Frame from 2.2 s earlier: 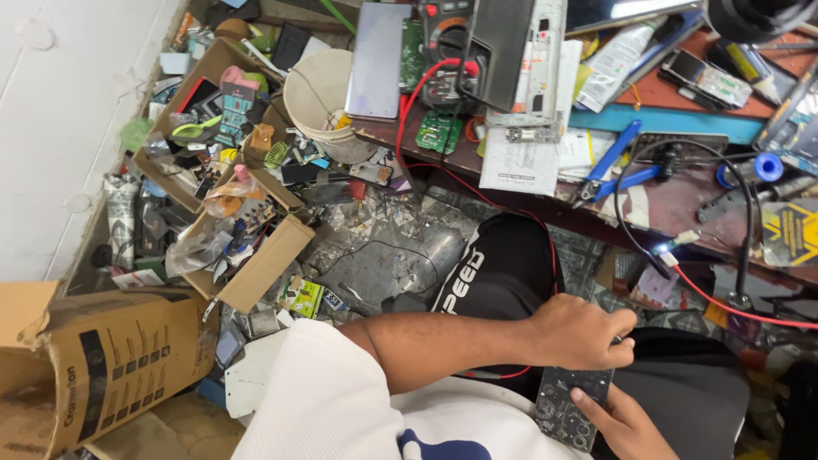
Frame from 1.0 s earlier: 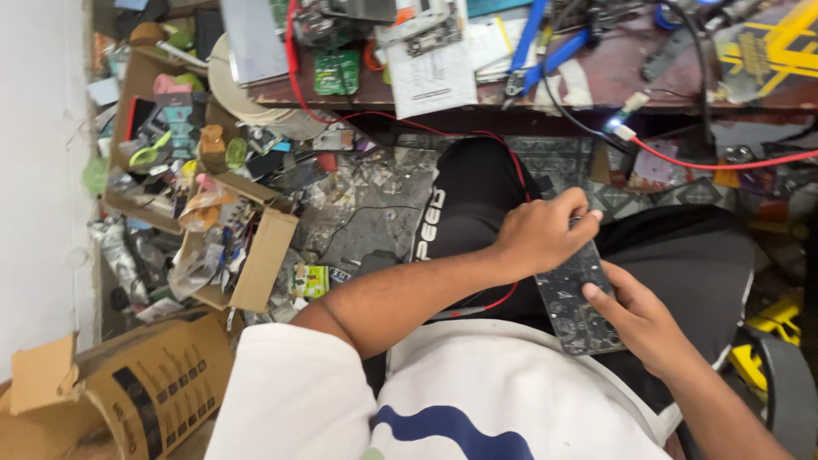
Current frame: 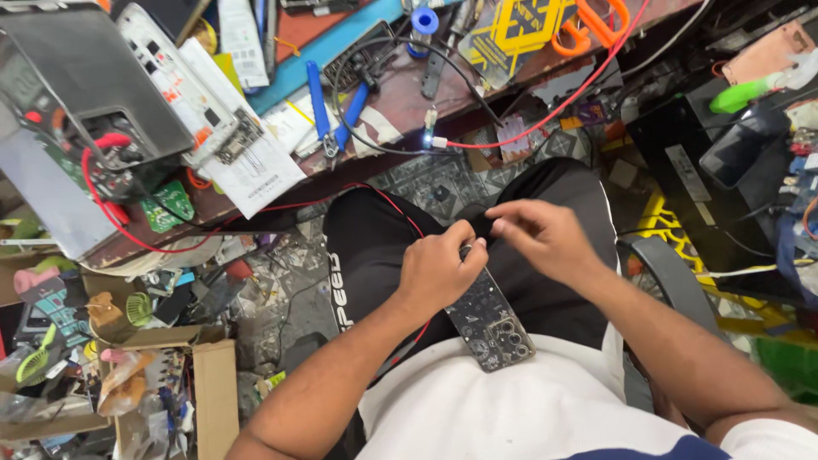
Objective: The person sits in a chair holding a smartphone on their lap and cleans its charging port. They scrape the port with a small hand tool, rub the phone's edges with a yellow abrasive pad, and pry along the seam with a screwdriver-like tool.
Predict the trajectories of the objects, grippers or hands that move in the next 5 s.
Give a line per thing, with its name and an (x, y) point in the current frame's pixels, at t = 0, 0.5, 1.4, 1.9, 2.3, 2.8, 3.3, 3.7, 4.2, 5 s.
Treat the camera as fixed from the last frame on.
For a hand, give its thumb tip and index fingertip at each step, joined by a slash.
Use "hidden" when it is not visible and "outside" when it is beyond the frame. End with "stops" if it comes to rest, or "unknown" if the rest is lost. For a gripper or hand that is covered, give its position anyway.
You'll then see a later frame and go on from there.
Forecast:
black patterned smartphone: (486, 313) (492, 317) (477, 336) (487, 349) (492, 348) (486, 339) (492, 345) stops
yellow and black plastic card: (518, 23) (527, 21) (560, 180) (526, 201) (560, 237) (607, 284) (590, 300) (596, 298) (584, 307) (588, 314)
left hand: (482, 242)/(467, 246) (490, 245)/(479, 253) (474, 230)/(482, 232) (461, 235)/(476, 241) (478, 243)/(488, 274) (500, 289)/(471, 288) (503, 302)/(472, 308) (501, 318)/(486, 307) (487, 319)/(484, 312) (486, 322)/(478, 312)
right hand: (494, 223)/(487, 209) (546, 31)/(547, 34) (589, 190)/(602, 149) (567, 220)/(583, 182) unknown

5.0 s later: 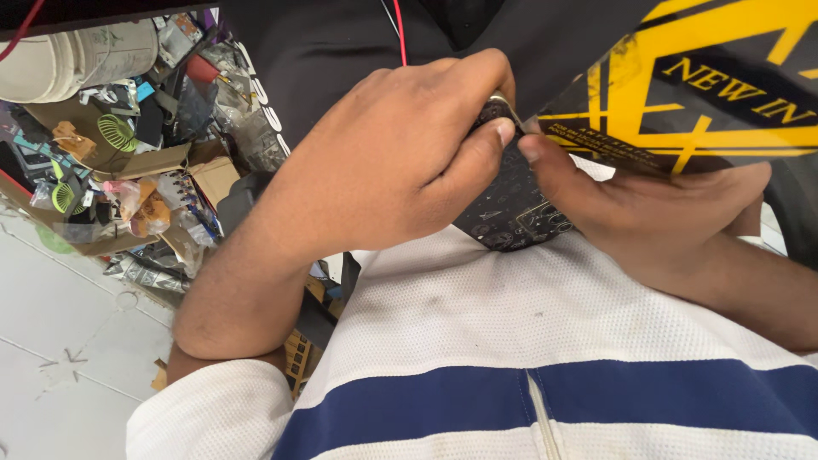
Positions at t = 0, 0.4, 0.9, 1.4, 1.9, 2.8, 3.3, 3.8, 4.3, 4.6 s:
black patterned smartphone: (509, 185) (520, 206) (534, 189) (539, 192) (538, 181) (531, 184) (498, 201) (513, 183) stops
yellow and black plastic card: (722, 89) (710, 101) (691, 188) (682, 177) (704, 50) (701, 43) (607, 297) (740, 65) (700, 117) (685, 137)
left hand: (496, 133)/(481, 113) (508, 144)/(492, 127) (502, 182)/(490, 158) (506, 190)/(491, 164) (505, 171)/(493, 145) (496, 155)/(489, 138) (533, 128)/(497, 123) (498, 146)/(485, 130) (497, 130)/(481, 122) (497, 124)/(480, 118)
right hand: (537, 151)/(572, 107) (542, 177)/(545, 152) (551, 169)/(551, 136) (555, 159)/(564, 145) (562, 135)/(579, 88) (561, 140)/(577, 110) (540, 183)/(536, 143) (574, 149)/(583, 125) (542, 151)/(561, 121) (534, 154)/(549, 128)

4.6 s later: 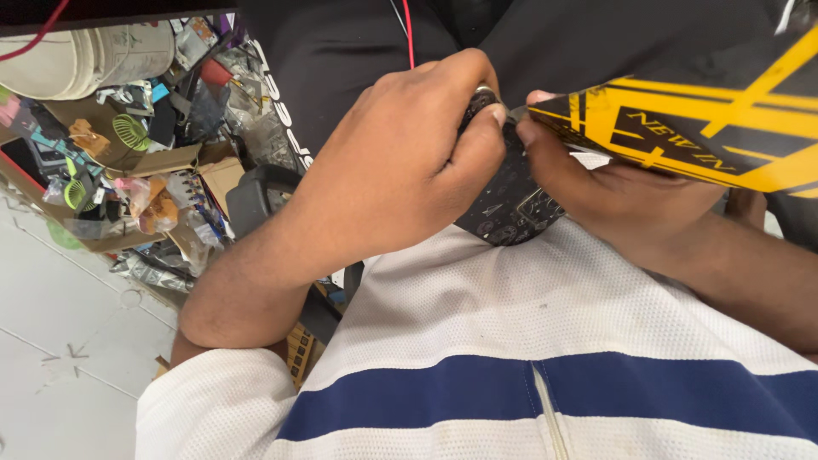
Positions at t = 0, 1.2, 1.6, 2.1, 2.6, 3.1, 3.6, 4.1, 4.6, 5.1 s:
black patterned smartphone: (505, 179) (522, 169) (525, 171) (532, 172) (532, 184) (527, 181) (497, 137) (599, 67) (547, 126) (465, 117)
yellow and black plastic card: (690, 134) (675, 189) (676, 133) (678, 139) (686, 96) (710, 108) outside outside outside (788, 28)
left hand: (495, 116)/(479, 110) (493, 158)/(479, 121) (491, 159)/(479, 122) (499, 161)/(488, 124) (501, 173)/(490, 138) (496, 175)/(486, 137) (491, 70)/(449, 78) (560, 170)/(562, 71) (566, 165)/(519, 104) (457, 54)/(447, 10)
right hand: (534, 151)/(549, 123) (540, 150)/(536, 111) (552, 132)/(549, 117) (536, 131)/(538, 117) (559, 146)/(586, 121) (559, 164)/(588, 115) (756, 44)/(716, 9) outside (703, 91)/(655, 60) (659, 98)/(645, 73)

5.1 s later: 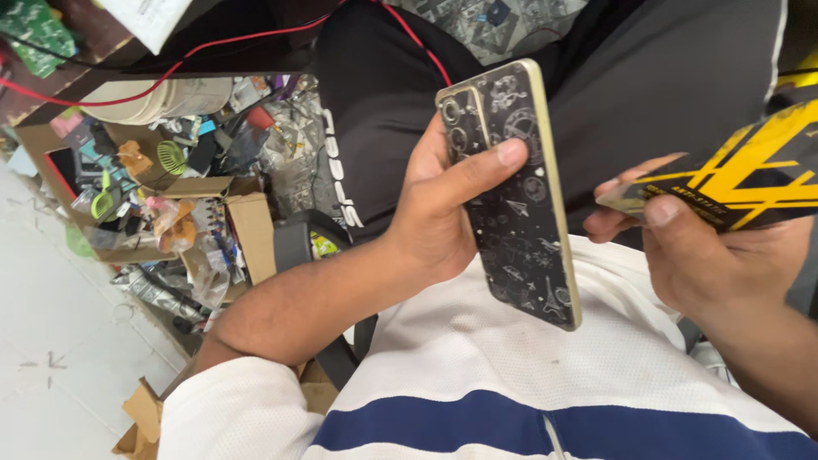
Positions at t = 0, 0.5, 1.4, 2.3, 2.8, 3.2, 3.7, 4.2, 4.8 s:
black patterned smartphone: (511, 194) (508, 180) (511, 175) (511, 170) (527, 181) (526, 177) (534, 180) (542, 171) (555, 181)
yellow and black plastic card: (754, 166) (728, 169) (723, 188) (725, 189) (716, 210) (726, 209) (728, 208) (721, 206) (713, 240)
left hand: (513, 150)/(505, 116) (555, 186)/(489, 109) (528, 191)/(461, 126) (539, 192)/(470, 136) (548, 206)/(531, 158) (552, 205)/(530, 148) (556, 205)/(533, 153) (556, 198)/(535, 146) (557, 203)/(548, 166)
right hand: (661, 200)/(651, 181) (653, 201)/(645, 165) (609, 203)/(618, 182) (592, 201)/(614, 183) (588, 203)/(605, 184) (607, 193)/(629, 179) (615, 200)/(644, 180) (601, 197)/(617, 187) (592, 204)/(606, 193)

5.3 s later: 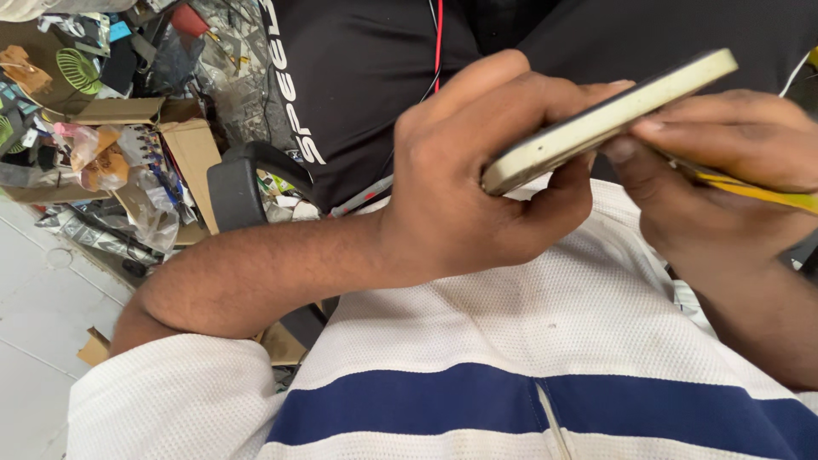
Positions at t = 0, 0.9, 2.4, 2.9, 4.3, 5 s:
black patterned smartphone: (607, 121) (547, 127) (523, 112) (552, 127) (468, 65) outside
yellow and black plastic card: (760, 192) (797, 159) outside outside hidden hidden
left hand: (577, 145)/(598, 103) (574, 174)/(573, 132) (604, 93)/(557, 14) outside/(587, 45) outside outside
right hand: (620, 148)/(650, 140) (653, 162)/(664, 115) outside outside (589, 26)/outside outside

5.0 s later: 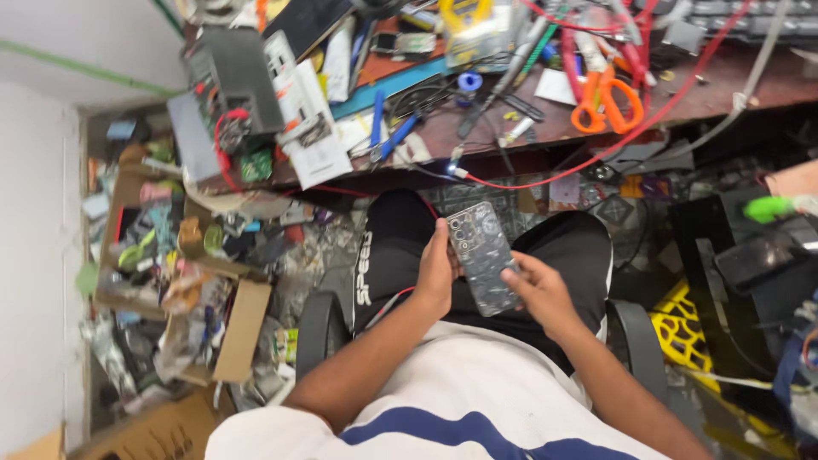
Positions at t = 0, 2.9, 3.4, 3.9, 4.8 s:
black patterned smartphone: (484, 258) (452, 264) (452, 263) (453, 273) (467, 367)
green-handled precision knife: (538, 49) hidden hidden (582, 137) (556, 379)
left hand: (441, 216)/(471, 223) (461, 258)/(479, 235) (463, 255)/(478, 231) (419, 245)/(474, 242) (468, 351)/(479, 338)

